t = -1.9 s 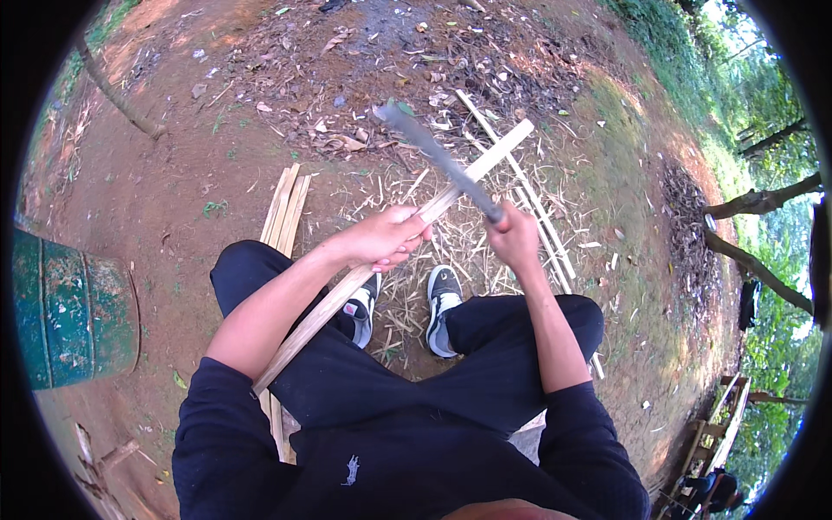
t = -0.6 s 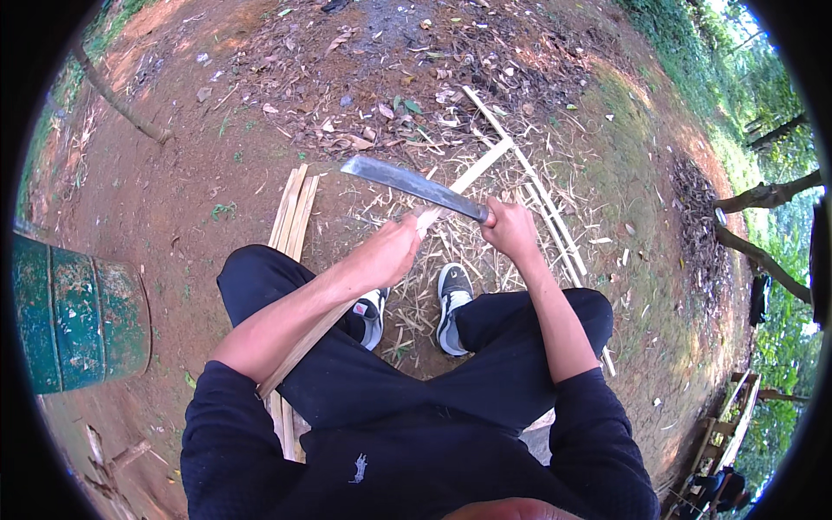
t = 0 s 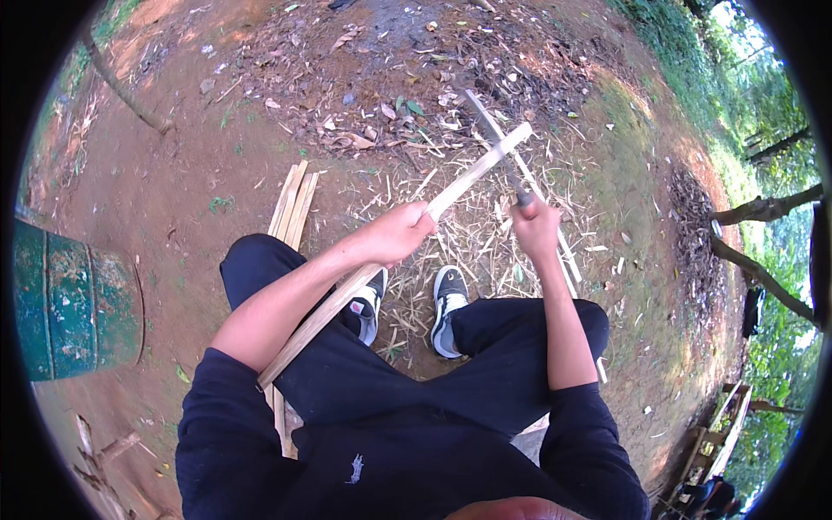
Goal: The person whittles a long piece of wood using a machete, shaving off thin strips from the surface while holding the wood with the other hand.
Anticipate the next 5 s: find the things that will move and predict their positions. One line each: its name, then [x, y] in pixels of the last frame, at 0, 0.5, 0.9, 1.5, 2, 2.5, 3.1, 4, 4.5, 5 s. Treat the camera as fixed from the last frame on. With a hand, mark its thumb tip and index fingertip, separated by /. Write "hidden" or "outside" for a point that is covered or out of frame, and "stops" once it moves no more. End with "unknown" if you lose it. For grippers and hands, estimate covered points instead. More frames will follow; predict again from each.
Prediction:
machete with red handle: [504, 153] [459, 170] [554, 152] [423, 193] [445, 177] [422, 198] [492, 166] [550, 154] [476, 165] [564, 231]
long pale bamboo strip: [393, 247] [386, 259] [391, 252] [388, 256] [388, 246] [391, 252] [383, 251] [376, 230] [394, 247] [418, 252]
left hand: [430, 219]/[425, 235] [424, 234]/[414, 240] [431, 226]/[425, 237] [424, 230]/[414, 241] [423, 222]/[421, 237] [429, 226]/[421, 245] [420, 229]/[416, 242] [414, 205]/[412, 220] [416, 235]/[409, 254] [456, 254]/[447, 272]
right hand: [520, 207]/[521, 212] [510, 204]/[514, 207] [540, 204]/[541, 211] [489, 216]/[490, 215] [500, 217]/[503, 219] [481, 235]/[485, 230] [517, 210]/[518, 218] [525, 188]/[526, 197] [524, 211]/[526, 212] [594, 257]/[595, 256]

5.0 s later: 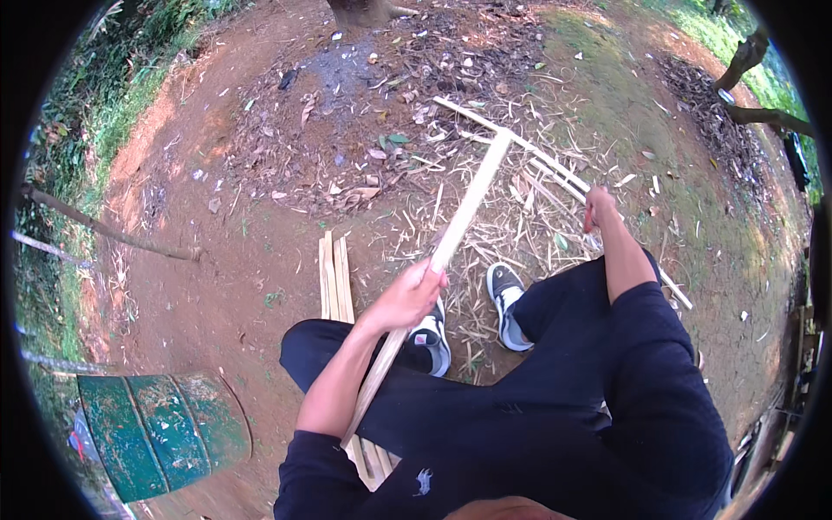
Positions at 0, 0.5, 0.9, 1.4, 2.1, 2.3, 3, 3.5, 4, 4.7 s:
machete with red handle: [572, 182] [477, 149] [520, 158] [506, 114] [460, 137] [469, 130] [446, 174] [445, 183] [476, 143] [434, 186]
long pale bamboo strip: [425, 279] [412, 280] [421, 297] [409, 282] [414, 292] [414, 316] [413, 257] [410, 276] [416, 261] [411, 271]
left hand: [457, 265]/[459, 284] [426, 260]/[428, 278] [436, 284]/[433, 298] [424, 256]/[429, 273] [403, 250]/[422, 267] [416, 312]/[426, 336] [424, 226]/[439, 241] [426, 248]/[435, 262] [427, 235]/[440, 249] [422, 242]/[432, 258]
right hand: [611, 191]/[612, 190] [525, 178]/[529, 182] [555, 189]/[554, 187] [525, 165]/[536, 181] [443, 188]/[457, 195] [457, 179]/[474, 186] [511, 195]/[523, 194] [505, 188]/[506, 186] [516, 184]/[523, 188] [500, 193]/[507, 194]

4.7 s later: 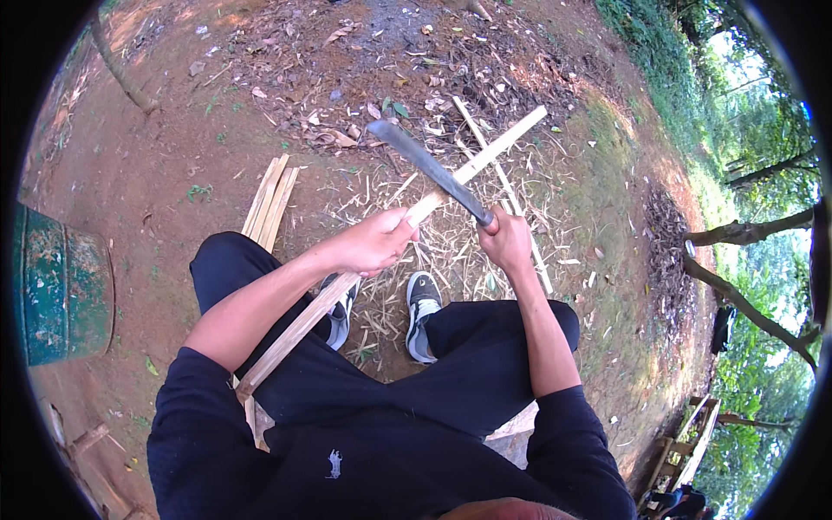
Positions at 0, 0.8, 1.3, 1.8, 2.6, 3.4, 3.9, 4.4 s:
machete with red handle: [439, 175] [479, 158] [469, 167] [508, 156] [523, 170] [546, 162] [544, 171] [525, 165]
long pale bamboo strip: [386, 242] [385, 245] [386, 243] [387, 242] [395, 258] [382, 256] [390, 242] [404, 264]
left hand: [415, 222]/[412, 241] [416, 221]/[414, 240] [412, 221]/[409, 239] [417, 227]/[413, 246] [419, 241]/[413, 259] [415, 240]/[411, 260] [421, 214]/[431, 232] [440, 229]/[454, 238]
right hand: [492, 218]/[497, 223] [512, 208]/[515, 212] [510, 212]/[514, 218] [529, 207]/[531, 215] [528, 210]/[528, 212] [546, 209]/[546, 214] [526, 192]/[501, 196] [491, 179]/[486, 186]

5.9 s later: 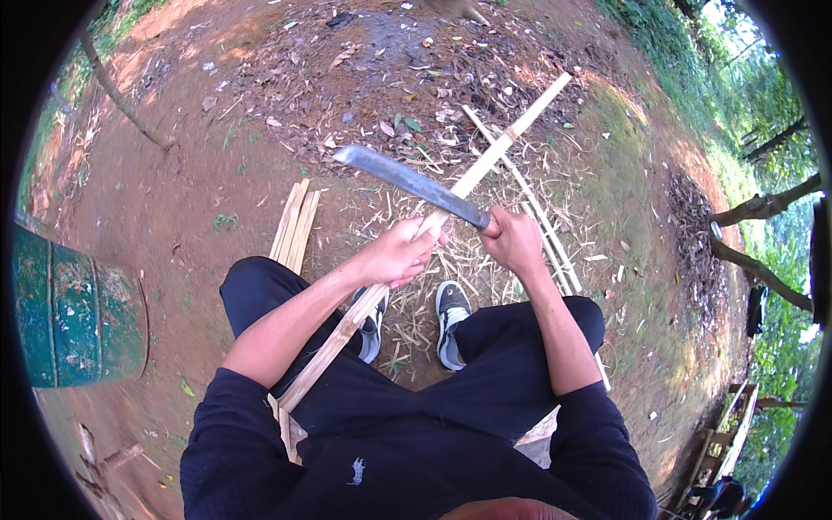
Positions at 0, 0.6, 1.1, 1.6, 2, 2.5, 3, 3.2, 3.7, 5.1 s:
machete with red handle: [424, 188] [471, 164] [519, 150] [450, 175] [435, 192] [482, 157] [444, 187] [579, 162] [471, 157] [415, 198]
left hand: [436, 232]/[444, 243] [439, 237]/[443, 248] [437, 241]/[442, 253] [436, 238]/[438, 252] [436, 236]/[438, 248] [440, 238]/[443, 250] [438, 248]/[441, 257] [434, 247]/[437, 258] [430, 215]/[452, 232] [437, 238]/[444, 231]
right hand: [490, 223]/[497, 223] [515, 207]/[520, 211] [534, 208]/[536, 212] [508, 216]/[511, 216] [505, 218]/[509, 217] [523, 202]/[525, 207] [513, 210]/[519, 214] [567, 208]/[567, 212] [510, 213]/[515, 215] [482, 228]/[486, 224]

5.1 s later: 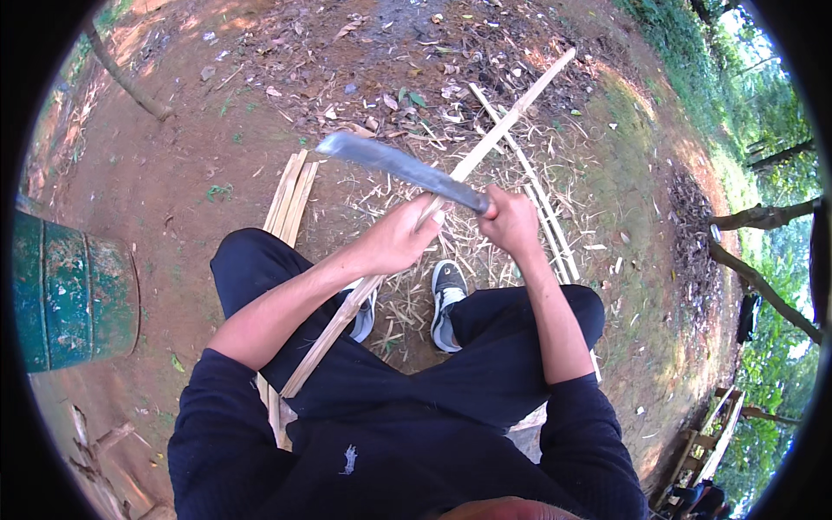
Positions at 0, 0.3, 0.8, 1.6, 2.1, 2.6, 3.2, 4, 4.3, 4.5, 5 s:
machete with red handle: [416, 173] [463, 140] [449, 151] [408, 175] [434, 159] [489, 135] [397, 186] [497, 135] [415, 171] [474, 131] [536, 122]
long pale bamboo strip: [432, 208] [430, 203] [427, 215] [425, 226] [429, 208] [442, 207] [430, 203] [434, 205] [433, 208] [425, 212] [421, 219]
left hand: [439, 215]/[446, 209] [439, 204]/[437, 211] [436, 217]/[443, 214] [429, 203]/[452, 223] [420, 193]/[441, 225] [448, 232]/[455, 217] [439, 219]/[447, 206] [441, 199]/[453, 210] [440, 215]/[442, 224] [433, 214]/[441, 212] [426, 185]/[454, 209]
right hand: [484, 207]/[489, 204] [519, 187]/[523, 188] [515, 187]/[514, 191] [479, 211]/[485, 209] [496, 199]/[502, 201] [513, 195]/[518, 199] [472, 217]/[478, 213] [509, 194]/[515, 201] [486, 202]/[492, 201] [524, 181]/[528, 185] [531, 186]/[533, 196]

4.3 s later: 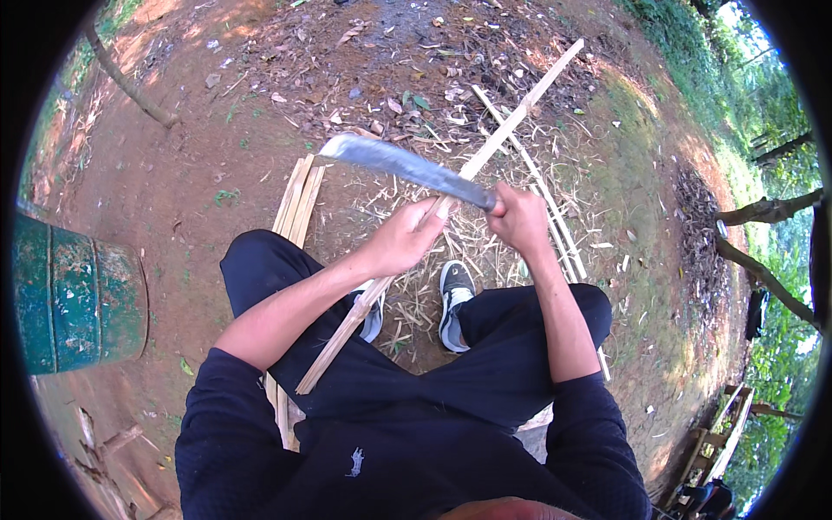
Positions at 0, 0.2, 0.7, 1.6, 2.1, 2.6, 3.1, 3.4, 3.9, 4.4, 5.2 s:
machete with red handle: [421, 172] [478, 132] [539, 121] [499, 125] [439, 133] [487, 123] [511, 131] [532, 141] [552, 149] [578, 155] [577, 160]
long pale bamboo strip: [439, 207] [432, 211] [428, 218] [387, 144] [393, 146] [362, 134] [402, 98] [395, 106] [419, 131] [488, 158] [493, 158]
left hand: [446, 213]/[448, 223] [440, 213]/[448, 211] [432, 184]/[460, 208] [400, 150]/[410, 144] [415, 156]/[420, 147] [443, 159]/[445, 153] [443, 133]/[460, 134] [433, 136]/[440, 140] [444, 144]/[446, 156] [445, 139]/[436, 160] [453, 138]/[444, 147]
right hand: [492, 201]/[497, 200] [529, 180]/[533, 184] [535, 184]/[538, 195] [511, 185]/[522, 198] [458, 200]/[479, 179] [478, 180]/[484, 184] [498, 180]/[499, 187] [514, 182]/[521, 191] [525, 183]/[529, 199] [543, 188]/[561, 217] [547, 186]/[556, 211]

